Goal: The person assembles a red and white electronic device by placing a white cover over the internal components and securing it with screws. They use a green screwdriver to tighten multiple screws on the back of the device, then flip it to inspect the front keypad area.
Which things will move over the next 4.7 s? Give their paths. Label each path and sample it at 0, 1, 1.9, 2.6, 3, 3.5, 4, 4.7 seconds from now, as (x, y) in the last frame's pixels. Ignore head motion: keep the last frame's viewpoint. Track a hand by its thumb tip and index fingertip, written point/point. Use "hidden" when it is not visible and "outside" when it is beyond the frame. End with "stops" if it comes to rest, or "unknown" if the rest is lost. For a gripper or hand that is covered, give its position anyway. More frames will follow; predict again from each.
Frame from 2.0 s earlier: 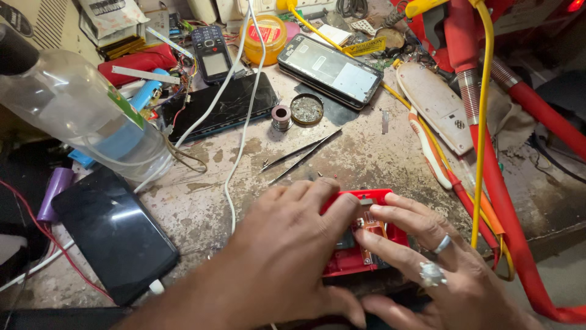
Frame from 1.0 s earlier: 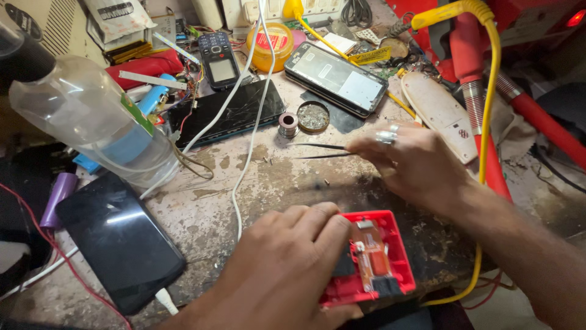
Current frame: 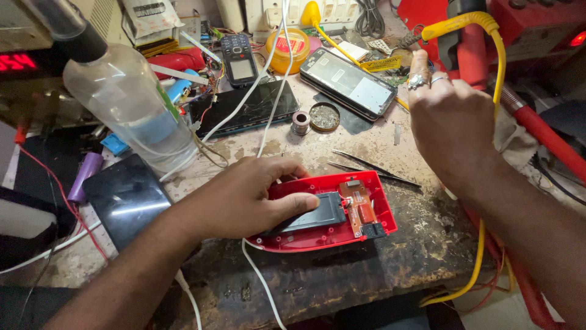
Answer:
white plastic cover: (416, 104) (341, 104) (336, 149) (316, 215) (320, 212) (346, 244) (343, 252) (327, 229)
black metal tweezers: (375, 171) (375, 171) (375, 171) (375, 171) (375, 171) (375, 171) (361, 163) (384, 152)
left hand: (313, 204)/(302, 188) (311, 158)/(318, 143) (317, 167)/(298, 142) (297, 164)/(286, 181) (299, 221)/(300, 186) (353, 303)/(337, 193) (340, 307)/(333, 212) (327, 278)/(318, 189)
right hand: (412, 95)/(423, 94) (402, 106)/(373, 100) (357, 252)/(345, 165) (350, 257)/(321, 189) (364, 258)/(343, 159) (377, 291)/(367, 192) (374, 177)/(371, 157) (370, 164)/(361, 161)

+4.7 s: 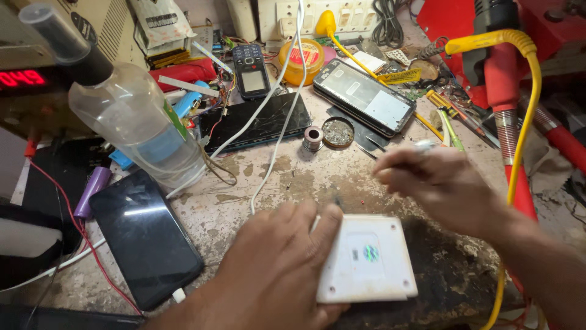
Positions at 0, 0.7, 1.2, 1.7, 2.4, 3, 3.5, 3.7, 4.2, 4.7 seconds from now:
white plastic cover: (339, 258) (330, 242) (324, 243) (320, 244) (332, 238) (331, 237) (330, 238) (330, 238) (332, 245) (324, 247)
green screwdriver: hidden hidden hidden hidden (516, 179) (430, 159) (429, 161) (424, 163) (408, 172) (409, 174)
left hand: (336, 301)/(329, 207) (334, 288)/(320, 204) (339, 299)/(317, 205) (346, 304)/(313, 194) (348, 300)/(359, 226) (354, 303)/(364, 221) (352, 302)/(362, 224) (353, 304)/(363, 223) (347, 307)/(357, 231) (340, 239)/(310, 219)
right hand: (384, 179)/(375, 175) (389, 208)/(385, 204) (476, 139)/(474, 122) (538, 230)/(542, 219) (538, 171)/(561, 136) (441, 155)/(476, 109) (442, 160)/(477, 110) (431, 164)/(464, 114) (397, 175)/(389, 111) (406, 197)/(392, 122)

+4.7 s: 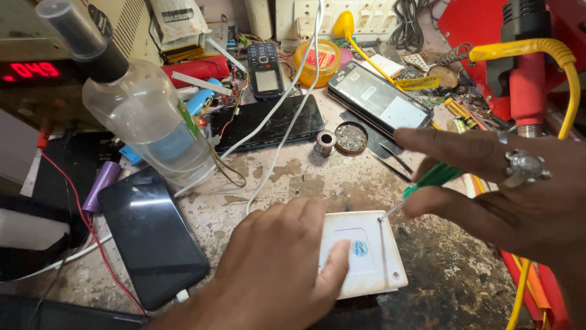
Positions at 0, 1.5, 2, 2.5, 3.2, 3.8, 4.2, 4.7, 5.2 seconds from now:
white plastic cover: (330, 254) (337, 258) (336, 259) (336, 259) (346, 268) (346, 273) (343, 247) (332, 223) (332, 222)
green screwdriver: (423, 185) (420, 201) (417, 207) (420, 201) (416, 146) (325, 182) (388, 162) (435, 214) (450, 195)
left hand: (347, 247)/(317, 224) (341, 238)/(312, 233) (344, 235)/(311, 231) (344, 235)/(309, 231) (367, 301)/(326, 210) (351, 313)/(319, 241) (350, 292)/(327, 217) (348, 274)/(320, 170) (348, 274)/(320, 174)
right hand: (419, 208)/(409, 131) (424, 220)/(424, 167) (409, 232)/(432, 171) (420, 214)/(425, 152) (389, 191)/(372, 175) (330, 188)/(312, 180) (371, 177)/(370, 171) (404, 227)/(400, 229) (445, 215)/(421, 195)

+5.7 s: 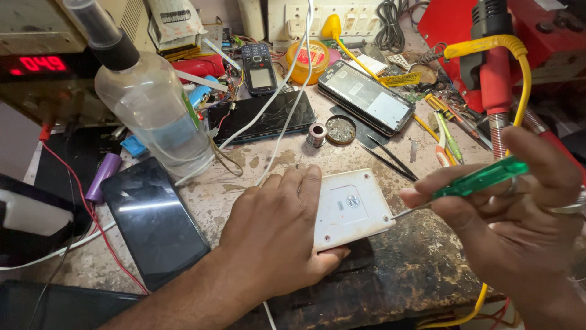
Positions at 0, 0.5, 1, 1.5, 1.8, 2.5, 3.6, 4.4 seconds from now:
white plastic cover: (324, 212) (325, 212) (321, 217) (339, 227) (337, 226) (348, 228) (357, 245) (363, 228)
green screwdriver: (462, 187) (442, 187) (433, 188) (464, 201) (453, 201) (474, 211) (483, 247) (345, 140)
left hand: (340, 258)/(312, 165) (340, 259)/(313, 165) (319, 262)/(312, 172) (342, 283)/(326, 178) (333, 287)/(316, 182) (345, 280)/(319, 184) (348, 301)/(325, 210) (323, 294)/(296, 192)
right hand: (441, 202)/(503, 131) (435, 203)/(460, 149) (432, 206)/(415, 144) (469, 207)/(455, 136) (469, 213)/(447, 153) (483, 214)/(468, 156) (490, 226)/(462, 219) (337, 164)/(336, 143)

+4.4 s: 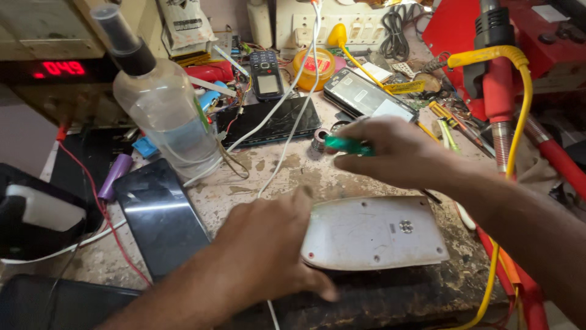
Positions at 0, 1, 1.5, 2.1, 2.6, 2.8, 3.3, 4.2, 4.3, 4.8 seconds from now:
white plastic cover: (366, 233) (404, 235) (402, 228) (400, 226) (399, 232) (399, 236) (391, 242) (398, 229) (398, 228) (386, 227)
green screwdriver: (350, 146) (303, 181) (312, 173) (349, 148) (368, 185) (361, 190) (356, 203) (422, 133) (435, 125) (366, 227)
left hand: (325, 298)/(301, 196) (355, 293)/(332, 245) (353, 266)/(327, 225) (345, 266)/(331, 217) (347, 266)/(354, 205) (353, 279)/(344, 221) (332, 210)/(346, 222) (340, 205)/(357, 199) (344, 197)/(361, 213) (339, 193)/(354, 212)
right hand: (341, 169)/(340, 148) (307, 195)/(298, 178) (317, 190)/(316, 173) (339, 169)/(332, 163) (356, 200)/(341, 193) (354, 204)/(341, 195) (353, 214)/(342, 200) (412, 139)/(415, 132) (414, 131)/(417, 125) (373, 237)/(346, 219)

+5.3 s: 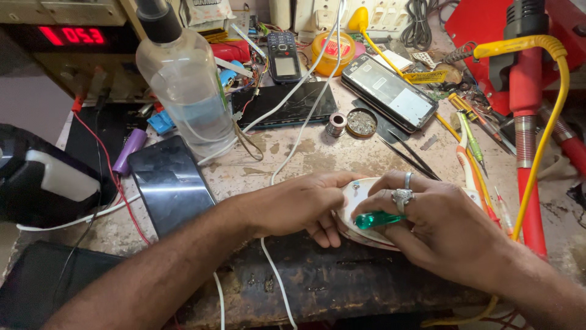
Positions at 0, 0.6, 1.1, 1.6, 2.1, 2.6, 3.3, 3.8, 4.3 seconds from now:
white plastic cover: (398, 215) (411, 215) (407, 222) (403, 225) (410, 221) stops
green screwdriver: (379, 220) (438, 163) (409, 183) (403, 186) (394, 195) (393, 208) (386, 197) (392, 196) (384, 193)
left hand: (341, 198)/(367, 187) (349, 220)/(370, 183) (351, 224)/(367, 192) (350, 225)/(371, 191) (366, 260)/(385, 173) (381, 258)/(393, 172) (376, 253)/(384, 192) (378, 255)/(388, 179) (376, 255)/(390, 188)
right hand: (384, 229)/(360, 215) (417, 188)/(408, 160) (392, 207)/(436, 132) (389, 215)/(428, 146) (410, 205)/(414, 157) (399, 226)/(369, 147) (391, 222)/(362, 155) (387, 228)/(359, 149) (388, 229)/(359, 161)

